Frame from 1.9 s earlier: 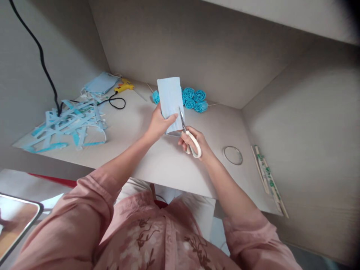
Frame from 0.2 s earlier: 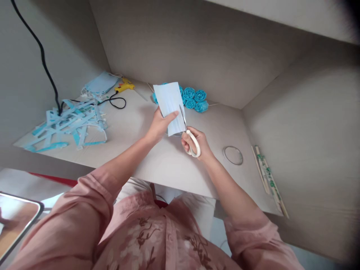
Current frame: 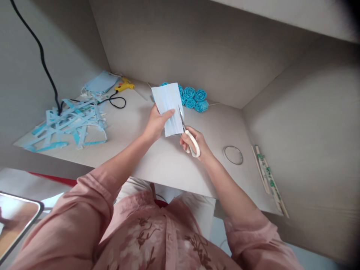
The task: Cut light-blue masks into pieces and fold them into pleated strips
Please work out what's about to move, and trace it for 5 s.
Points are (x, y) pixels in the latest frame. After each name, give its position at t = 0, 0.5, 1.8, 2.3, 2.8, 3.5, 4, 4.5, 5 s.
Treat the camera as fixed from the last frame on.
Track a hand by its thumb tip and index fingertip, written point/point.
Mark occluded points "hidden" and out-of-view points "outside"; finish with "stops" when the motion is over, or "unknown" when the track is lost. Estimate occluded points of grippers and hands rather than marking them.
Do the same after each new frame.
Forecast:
light-blue mask sheet: (169, 107) (174, 113) (171, 114) (175, 118) (176, 120) (176, 120) (175, 125) (177, 127) (176, 127)
left hand: (176, 109)/(170, 102) (182, 114)/(175, 108) (177, 110)/(171, 104) (182, 114)/(174, 99) (184, 117)/(176, 103) (183, 116)/(176, 103) (179, 112)/(171, 95) stops

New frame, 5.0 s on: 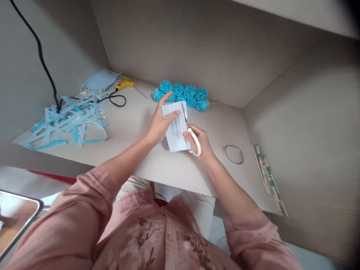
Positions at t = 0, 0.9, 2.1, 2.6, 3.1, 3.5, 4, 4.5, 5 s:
white-handled scissors: (190, 131) (192, 130) (216, 127) (226, 124) (230, 127) (262, 121) (285, 137) (234, 135) (228, 138)
light-blue mask sheet: (177, 126) (180, 130) (221, 150) hidden hidden hidden hidden (225, 145) (222, 145)
thin mask trim strips: hidden hidden (177, 135) (188, 137) (192, 139) (197, 131) (142, 80) (79, 98) hidden
left hand: (182, 110)/(173, 93) (187, 115)/(178, 96) (182, 113)/(182, 107) (188, 145)/(192, 132) (192, 144)/(198, 140) (193, 137)/(197, 134) (127, 46)/(128, 45) (86, 104)/(98, 100) (186, 133)/(189, 132)
right hand: (182, 132)/(183, 134) (183, 131)/(181, 130) (205, 126)/(197, 122) (214, 122)/(208, 122) (220, 131)/(214, 127) (248, 116)/(244, 118) (267, 133)/(259, 129) (223, 131)/(228, 130) (221, 133)/(218, 127)

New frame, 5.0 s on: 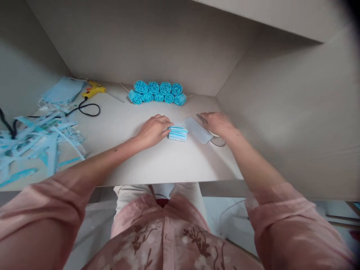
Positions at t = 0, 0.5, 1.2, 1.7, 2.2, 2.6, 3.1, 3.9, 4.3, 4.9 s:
stack of light-blue mask squares: (178, 133) (178, 130) (177, 132) (180, 132) (178, 133) (174, 124) (171, 125) (170, 122) stops
left hand: (170, 130)/(174, 128) (176, 146)/(178, 143) (177, 148)/(175, 149) (177, 149)/(178, 144) (174, 137)/(174, 134) (171, 129)/(169, 125) (170, 132)/(170, 124) (171, 123)/(165, 123) (173, 125)/(166, 123) (174, 125)/(168, 123)
right hand: (202, 123)/(198, 117) (181, 126)/(176, 126) (185, 135)/(181, 134) (180, 128)/(175, 122) (179, 134)/(181, 134) (173, 126)/(174, 122) (170, 132)/(168, 116) (177, 123)/(179, 122) (177, 123)/(178, 126) (177, 123)/(180, 122)

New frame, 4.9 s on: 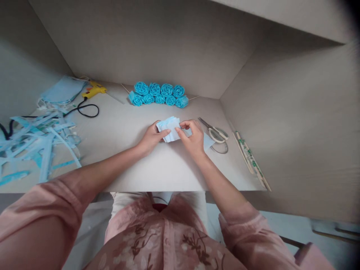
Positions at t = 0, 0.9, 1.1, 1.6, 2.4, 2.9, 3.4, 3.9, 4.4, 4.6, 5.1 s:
left hand: (173, 130)/(167, 127) (173, 130)/(168, 127) (173, 131)/(169, 128) (175, 132)/(170, 129) (169, 134)/(169, 126) (171, 136)/(169, 126) (171, 133)/(167, 131) (174, 135)/(170, 126) (168, 129)/(164, 126) (170, 131)/(165, 128) (171, 137)/(171, 120)
right hand: (177, 128)/(179, 127) (178, 128)/(178, 128) (178, 129)/(178, 129) (178, 128)/(179, 128) (172, 136)/(170, 127) (171, 136)/(171, 123) (172, 134)/(175, 135) (177, 128)/(177, 128) (169, 136)/(173, 124) (174, 130)/(176, 129) (170, 134)/(171, 122)

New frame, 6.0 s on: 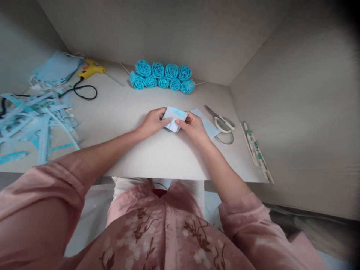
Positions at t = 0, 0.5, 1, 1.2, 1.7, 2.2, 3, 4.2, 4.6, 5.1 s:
stack of light-blue mask squares: (174, 119) (174, 114) (173, 116) (172, 118) (172, 116) (173, 117) (170, 118) (175, 118) (177, 118) (188, 113)
left hand: (171, 120)/(172, 118) (174, 114)/(173, 113) (168, 113)/(166, 112) (166, 114)/(166, 114) (172, 114)/(171, 112) (174, 114)/(174, 105) (173, 117)/(166, 119) (171, 120)/(180, 118) (172, 120)/(180, 117) (168, 103)/(175, 103)
right hand: (175, 121)/(178, 119) (180, 113)/(181, 118) (182, 115)/(179, 115) (183, 118)/(178, 117) (183, 116)/(176, 111) (177, 116)/(175, 119) (178, 123)/(172, 116) (175, 119)/(175, 120) (181, 111)/(177, 117) (193, 111)/(188, 114)

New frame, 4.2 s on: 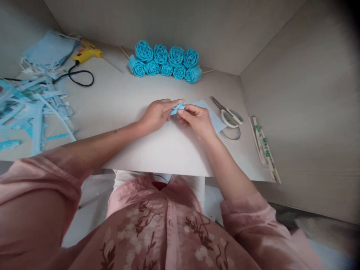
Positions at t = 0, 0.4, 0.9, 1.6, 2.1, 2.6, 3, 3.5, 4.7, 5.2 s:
stack of light-blue mask squares: (178, 109) (179, 109) (193, 104) (184, 105) (180, 100) (177, 107) (177, 110) (174, 119) (171, 117) (179, 115)
left hand: (173, 111)/(183, 109) (174, 112)/(183, 108) (170, 92)/(179, 92) (173, 91)/(184, 91) (168, 85)/(180, 93) (173, 106)/(173, 86) (174, 108)/(175, 90) (171, 116)/(177, 92) (166, 113)/(174, 95) (174, 115)/(182, 91)
right hand: (177, 110)/(177, 111) (185, 101)/(180, 109) (198, 100)/(192, 105) (193, 98)/(186, 105) (197, 94)/(188, 105) (189, 99)/(183, 97) (181, 108)/(183, 95) (177, 116)/(176, 102) (176, 120)/(180, 102) (181, 111)/(180, 112)

